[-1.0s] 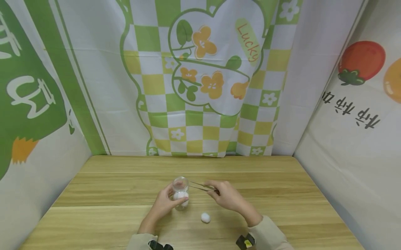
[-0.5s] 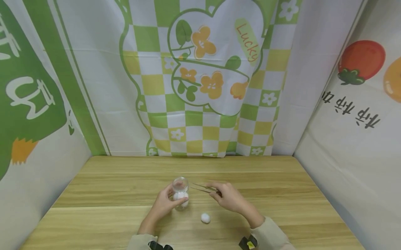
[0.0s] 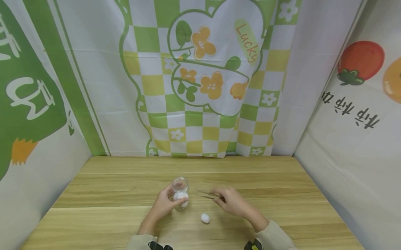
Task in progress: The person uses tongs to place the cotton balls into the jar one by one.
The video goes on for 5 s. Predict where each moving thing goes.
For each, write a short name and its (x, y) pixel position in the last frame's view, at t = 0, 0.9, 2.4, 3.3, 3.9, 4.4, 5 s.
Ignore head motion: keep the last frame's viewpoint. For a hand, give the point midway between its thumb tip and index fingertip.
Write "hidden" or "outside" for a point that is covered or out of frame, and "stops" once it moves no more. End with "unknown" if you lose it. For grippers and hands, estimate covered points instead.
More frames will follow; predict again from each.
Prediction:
metal tongs: (211, 195) (214, 202) (217, 216) (215, 212) (212, 199) (214, 192) (214, 187)
white cotton ball: (206, 218) (206, 218) (206, 218) (203, 215) (201, 199) (200, 189) (202, 185)
right hand: (206, 195) (209, 201) (214, 215) (212, 211) (209, 199) (209, 193) (210, 189)

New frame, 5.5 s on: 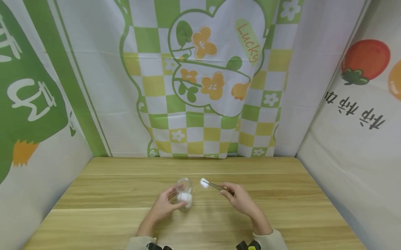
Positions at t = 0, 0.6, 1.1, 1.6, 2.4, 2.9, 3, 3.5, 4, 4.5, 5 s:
clear plastic jar: (184, 194) (196, 195) (199, 196) stops
metal tongs: (217, 187) (217, 186) (216, 187) (216, 189) (219, 182) (221, 184) (222, 184) (225, 186) (224, 195) (223, 202) (220, 204)
white cotton ball: (204, 183) (203, 182) (202, 183) (198, 191) stops
left hand: (180, 192) (192, 193) stops

